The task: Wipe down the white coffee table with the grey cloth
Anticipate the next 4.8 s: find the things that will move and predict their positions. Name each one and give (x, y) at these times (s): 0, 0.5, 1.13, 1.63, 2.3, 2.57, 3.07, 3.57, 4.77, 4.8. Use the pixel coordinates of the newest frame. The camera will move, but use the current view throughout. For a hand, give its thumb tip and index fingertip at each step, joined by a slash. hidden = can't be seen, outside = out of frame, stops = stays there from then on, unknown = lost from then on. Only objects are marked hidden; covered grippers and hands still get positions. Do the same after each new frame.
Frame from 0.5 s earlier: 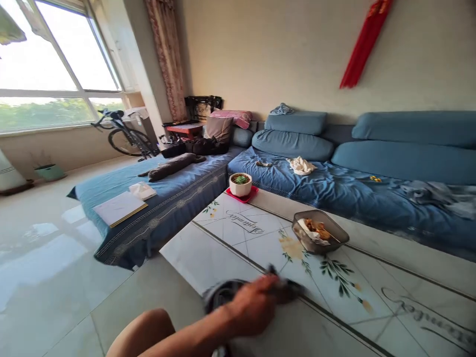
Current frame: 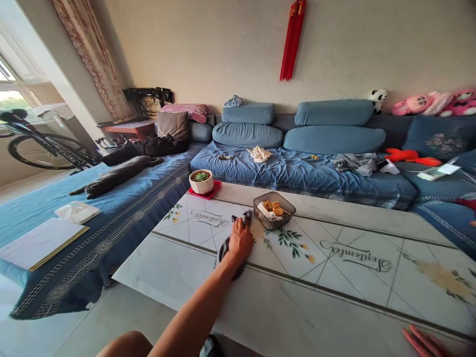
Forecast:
grey cloth: (234, 243) (219, 268) (188, 274) (235, 295) (217, 290) (293, 316) (194, 274) (222, 292) (304, 273) (311, 286)
left hand: (245, 239)/(247, 223) (234, 256)/(241, 239) (202, 255)/(208, 239) (239, 289)/(252, 265) (230, 270)/(241, 252) (315, 315)/(326, 298) (197, 278)/(203, 263) (218, 292)/(230, 272) (334, 281)/(340, 267) (345, 294)/(353, 280)

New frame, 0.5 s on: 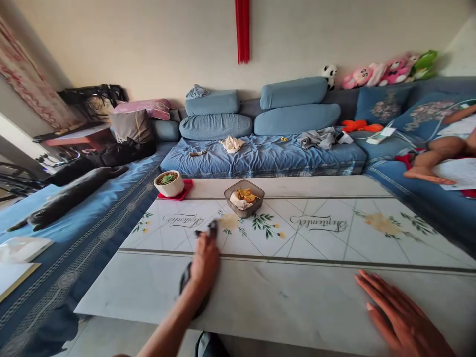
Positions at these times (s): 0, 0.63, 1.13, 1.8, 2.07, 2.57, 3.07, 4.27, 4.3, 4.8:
grey cloth: (198, 266) (165, 281) (216, 287) (196, 288) (270, 290) (170, 279) (202, 288) (278, 249) (284, 258) (232, 280)
left hand: (212, 251)/(218, 232) (178, 259)/(183, 240) (218, 280)/(230, 254) (208, 266)/(218, 245) (288, 283)/(297, 265) (174, 283)/(180, 266) (197, 289)/(209, 267) (301, 249)/(307, 235) (310, 258)/(317, 244) (241, 252)/(241, 235)

